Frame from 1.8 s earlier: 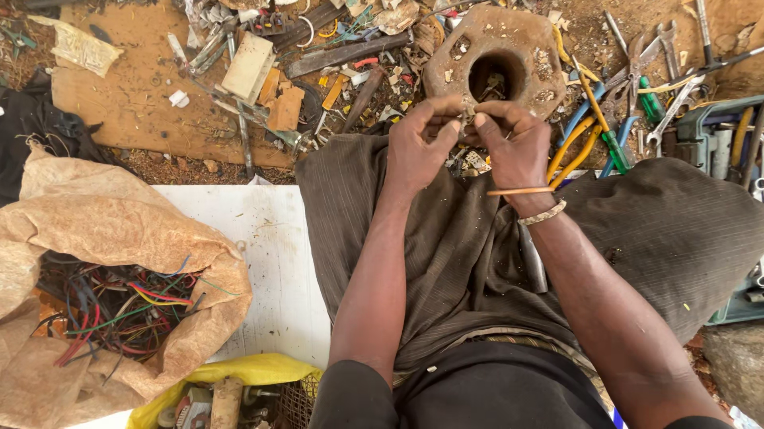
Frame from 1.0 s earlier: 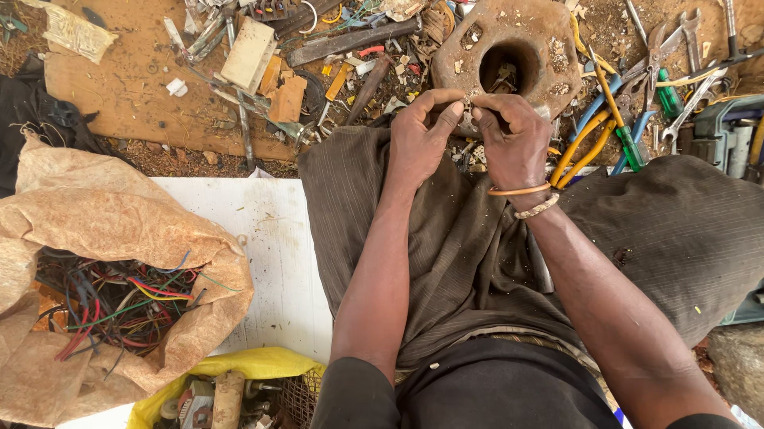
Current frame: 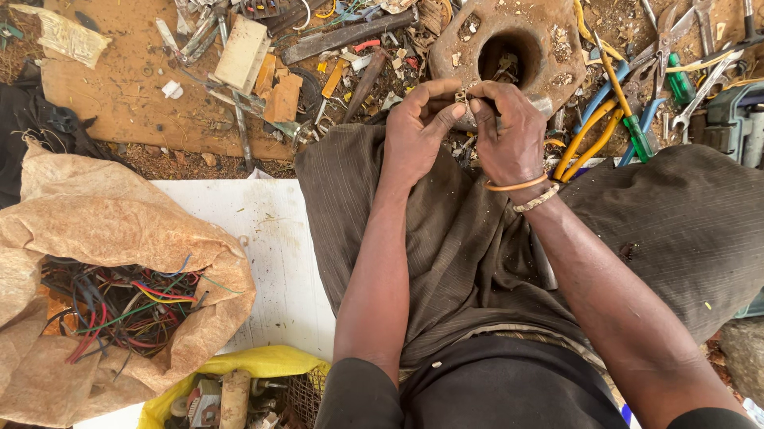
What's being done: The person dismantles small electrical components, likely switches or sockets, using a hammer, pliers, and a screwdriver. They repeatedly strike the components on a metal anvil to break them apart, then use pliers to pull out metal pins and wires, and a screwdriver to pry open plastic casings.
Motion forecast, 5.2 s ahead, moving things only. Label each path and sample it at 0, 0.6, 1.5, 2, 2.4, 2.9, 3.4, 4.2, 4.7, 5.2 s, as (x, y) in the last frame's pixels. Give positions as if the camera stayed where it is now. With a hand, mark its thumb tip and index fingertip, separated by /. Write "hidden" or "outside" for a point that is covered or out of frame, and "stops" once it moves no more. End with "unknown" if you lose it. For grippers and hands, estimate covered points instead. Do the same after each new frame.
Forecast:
steel hammer: (544, 262) (544, 262) (527, 160) (487, 117) (490, 114) (490, 130) (493, 136) (492, 128) (495, 116) (496, 109)
left hand: (463, 107)/(458, 83) (456, 103)/(455, 91) (443, 95)/(442, 81) (447, 95)/(447, 82) (448, 90)/(444, 78) stops
right hand: (478, 99)/(477, 89) (476, 100)/(479, 90) (521, 168)/(513, 162) (505, 149)/(523, 110) (507, 149)/(530, 102) (506, 152)/(527, 105) (506, 145)/(532, 101) (508, 147)/(523, 105) (505, 146)/(525, 112) (511, 137)/(528, 97)

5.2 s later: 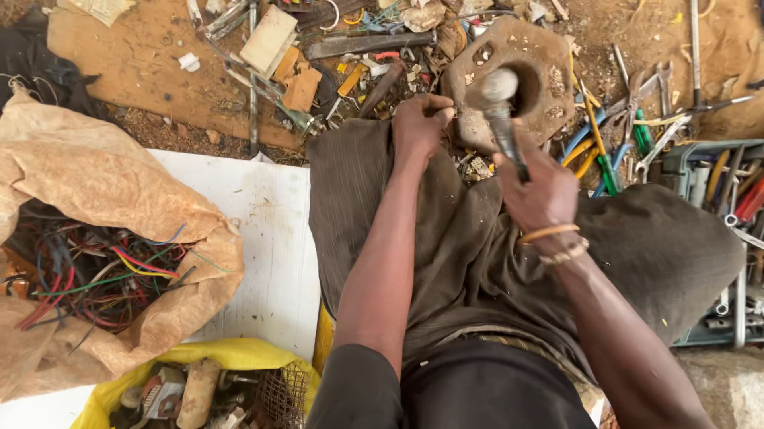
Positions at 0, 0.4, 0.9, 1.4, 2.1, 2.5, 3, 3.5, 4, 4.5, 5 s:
steel hammer: (501, 125) (490, 130) (500, 129) (519, 132) (505, 137) (536, 212) stops
yellow-handled pliers: (581, 155) (581, 155) (581, 155) (581, 155) (581, 155) (581, 155) (581, 155) (563, 164) (571, 152) (756, 162) (663, 134)
left hand: (450, 112)/(447, 101) (449, 114)/(448, 105) (450, 112)/(448, 102) (449, 114)/(447, 102) (439, 117)/(436, 109) (430, 117)/(434, 110) (429, 335)/(405, 312) (391, 327)/(380, 328) (398, 252)/(404, 236) (463, 155)/(464, 136) (500, 106)/(506, 82)
right hand: (503, 159)/(521, 126) (492, 161)/(510, 122) (503, 164)/(522, 128) (512, 165)/(538, 129) (493, 175)/(510, 148) (553, 173)/(552, 165) (572, 141)/(583, 129) (524, 156)/(556, 124) (554, 130)/(596, 112) (694, 148)/(651, 101) (587, 131)/(578, 88)

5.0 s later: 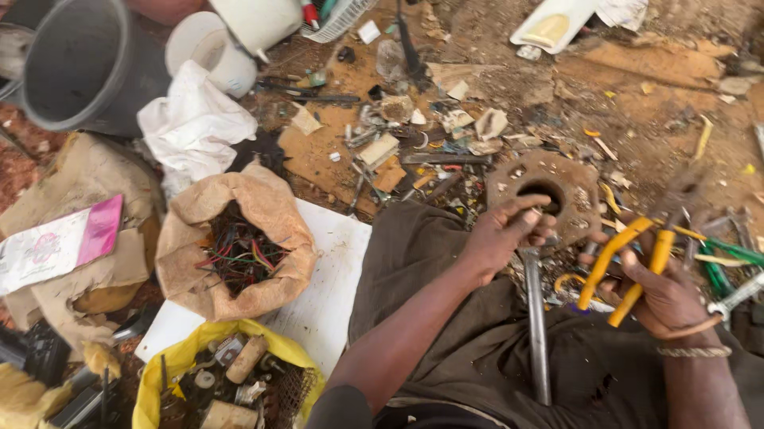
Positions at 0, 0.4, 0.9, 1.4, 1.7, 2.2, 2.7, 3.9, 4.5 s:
yellow-handled pliers: (647, 248) (648, 240) (587, 253) (575, 254) (572, 256) (575, 255) (571, 260) (572, 266) (575, 266)
left hand: (533, 216)/(543, 201) (534, 225)/(547, 212) (527, 218)/(534, 204) (540, 224)/(533, 203) (543, 224)/(537, 203) (546, 224)/(544, 209) (532, 207)/(528, 235) (535, 211)/(544, 223) (543, 205)/(554, 236)
right hand: (627, 256)/(623, 218) (622, 256)/(622, 224) (576, 273)/(563, 265) (565, 276)/(564, 255) (562, 277)/(565, 253) (561, 275)/(572, 250) (552, 275)/(562, 257) stops

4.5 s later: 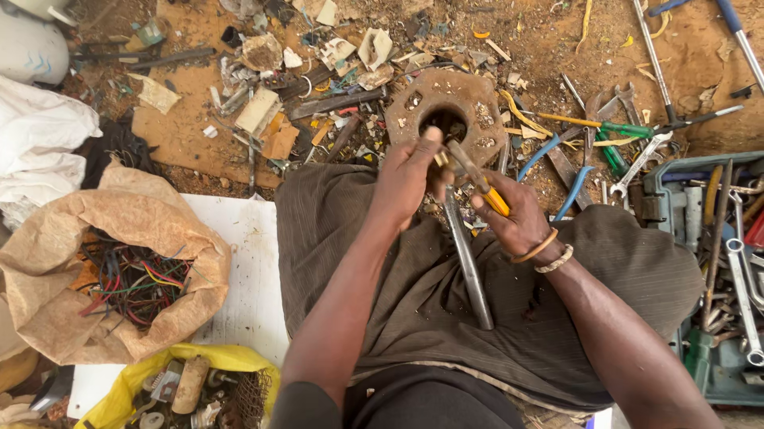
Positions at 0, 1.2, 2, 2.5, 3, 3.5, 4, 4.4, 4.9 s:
small metal electrical component: (441, 157) (442, 139) (454, 133) (448, 156) (442, 181) (435, 207) hidden hidden hidden
yellow-handled pliers: (485, 188) (483, 175) (482, 175) (555, 152) (554, 168) (524, 173) stops
left hand: (441, 132)/(460, 161) (423, 133)/(442, 140) (452, 134)/(454, 143) (200, 336)/(193, 350) (243, 312)/(241, 314) (422, 182)/(460, 180) (393, 201)/(403, 185) (420, 194)/(420, 183) (318, 172)/(323, 167)
right hand: (473, 197)/(471, 175) (472, 192)/(466, 176) (473, 193)/(465, 180) (551, 145)/(537, 149) (543, 151)/(542, 153) (519, 211)/(486, 206) (524, 327)/(511, 320) outside (677, 424)/(674, 419)

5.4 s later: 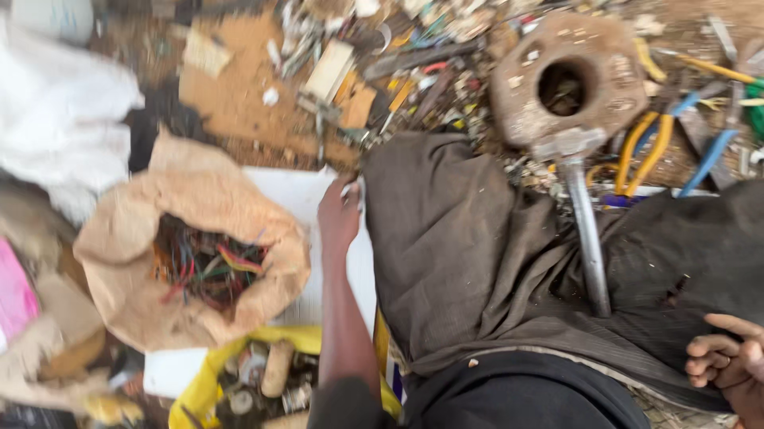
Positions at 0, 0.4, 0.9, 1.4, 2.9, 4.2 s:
greenish twin metal rod piece: hidden (333, 119) (331, 118) (311, 130) (178, 4) (475, 144)
left hand: (356, 189)/(351, 175) (368, 212)/(370, 171) (366, 154)/(358, 137) (323, 163)/(321, 158) (229, 29)/(221, 26) (450, 66)/(441, 65)
right hand: (736, 342)/(707, 321) (758, 335)/(729, 317) (756, 333)/(731, 314) (746, 329)/(719, 312) (713, 312)/(689, 287) (482, 158)/(476, 180)

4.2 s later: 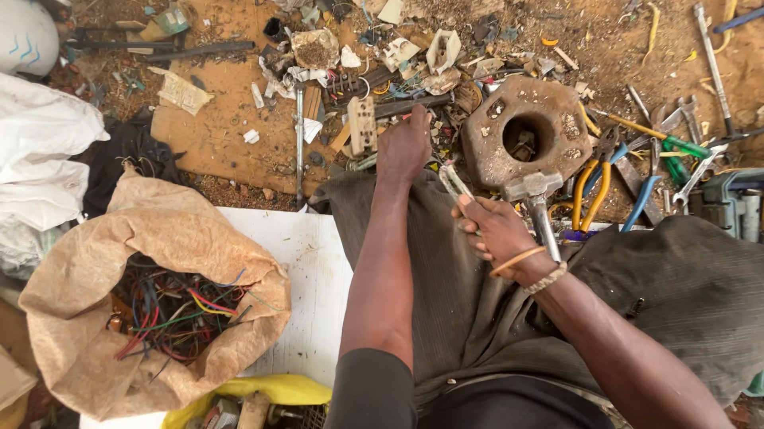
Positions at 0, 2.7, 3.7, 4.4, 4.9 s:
blue-handled pliers: (636, 176) (636, 176) (636, 176) (643, 154) outside
greenish twin metal rod piece: (455, 186) (585, 142) (506, 144) (506, 139) (508, 137)
left hand: (428, 118)/(419, 116) (495, 137)/(497, 130) (473, 144)/(463, 141) (475, 139)/(472, 137) (478, 142)/(471, 135)
right hand: (463, 199)/(458, 219) outside (606, 174)/(636, 166) (640, 166)/(650, 167) outside

